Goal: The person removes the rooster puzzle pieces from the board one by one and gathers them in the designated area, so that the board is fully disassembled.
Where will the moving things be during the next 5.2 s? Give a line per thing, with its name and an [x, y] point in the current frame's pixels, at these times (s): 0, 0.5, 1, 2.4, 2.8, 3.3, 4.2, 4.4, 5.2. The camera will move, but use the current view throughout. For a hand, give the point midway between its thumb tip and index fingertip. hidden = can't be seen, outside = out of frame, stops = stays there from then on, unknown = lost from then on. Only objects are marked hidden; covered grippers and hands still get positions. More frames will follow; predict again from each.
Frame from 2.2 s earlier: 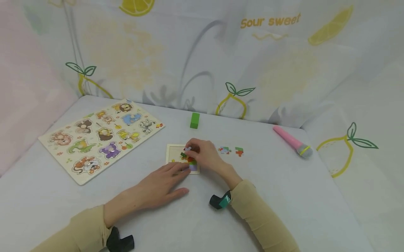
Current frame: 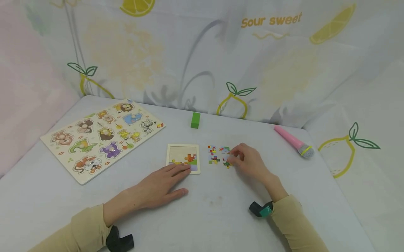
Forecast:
right hand: [227, 158] [226, 163] [226, 163] [191, 156] [189, 160] stops

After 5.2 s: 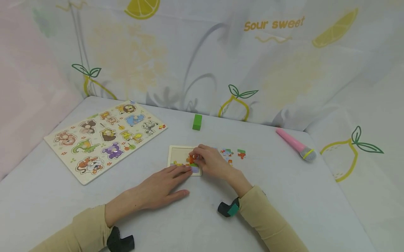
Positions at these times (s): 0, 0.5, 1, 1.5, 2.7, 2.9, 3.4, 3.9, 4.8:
orange-red puzzle piece: [191, 159] [201, 157] [235, 157] [243, 164] stops
right hand: [189, 160] [198, 157] [233, 157] [242, 163] [238, 164] [240, 162] [243, 163] [243, 165] [233, 158]

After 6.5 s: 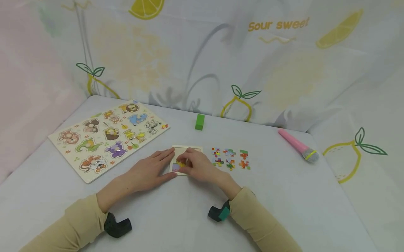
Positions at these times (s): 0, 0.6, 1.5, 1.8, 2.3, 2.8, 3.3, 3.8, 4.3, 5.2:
lavender and pink corner puzzle piece: [177, 167] [177, 167] [177, 166] [177, 166] [178, 165] [185, 164] [215, 164] [220, 174] stops
right hand: [174, 167] [174, 166] [175, 165] [175, 165] [174, 163] [183, 162] [212, 163] [217, 171] [215, 173] [217, 176]

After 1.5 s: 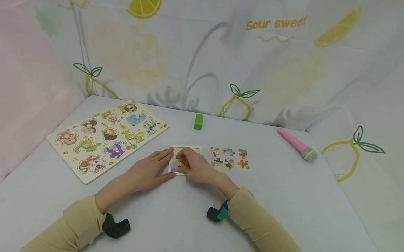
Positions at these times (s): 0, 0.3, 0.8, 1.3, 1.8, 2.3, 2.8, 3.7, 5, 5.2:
lavender and pink corner puzzle piece: [175, 166] [175, 166] [177, 165] [184, 164] [214, 163] [219, 174] stops
right hand: [174, 165] [173, 165] [173, 163] [182, 162] [211, 162] [216, 170] [214, 172] [216, 176] [217, 173] [213, 171]

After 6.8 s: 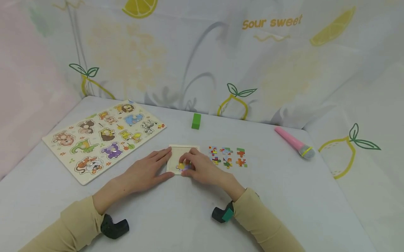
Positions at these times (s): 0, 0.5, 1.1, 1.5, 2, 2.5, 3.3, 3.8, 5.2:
yellow and lavender puzzle piece: [182, 167] [182, 166] [182, 165] [184, 163] [185, 163] [192, 165] [233, 168] [229, 174] [228, 174]
right hand: [177, 169] [177, 168] [177, 166] [180, 163] [181, 164] [189, 167] [233, 168] [228, 175] [228, 175]

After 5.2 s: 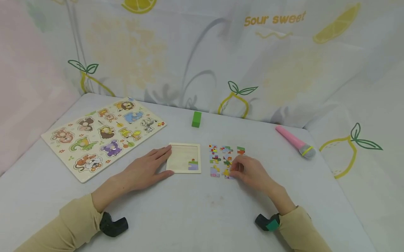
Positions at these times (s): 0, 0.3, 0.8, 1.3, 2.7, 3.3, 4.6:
right hand: [228, 174] [228, 172] [228, 176] [228, 176] [187, 165] stops

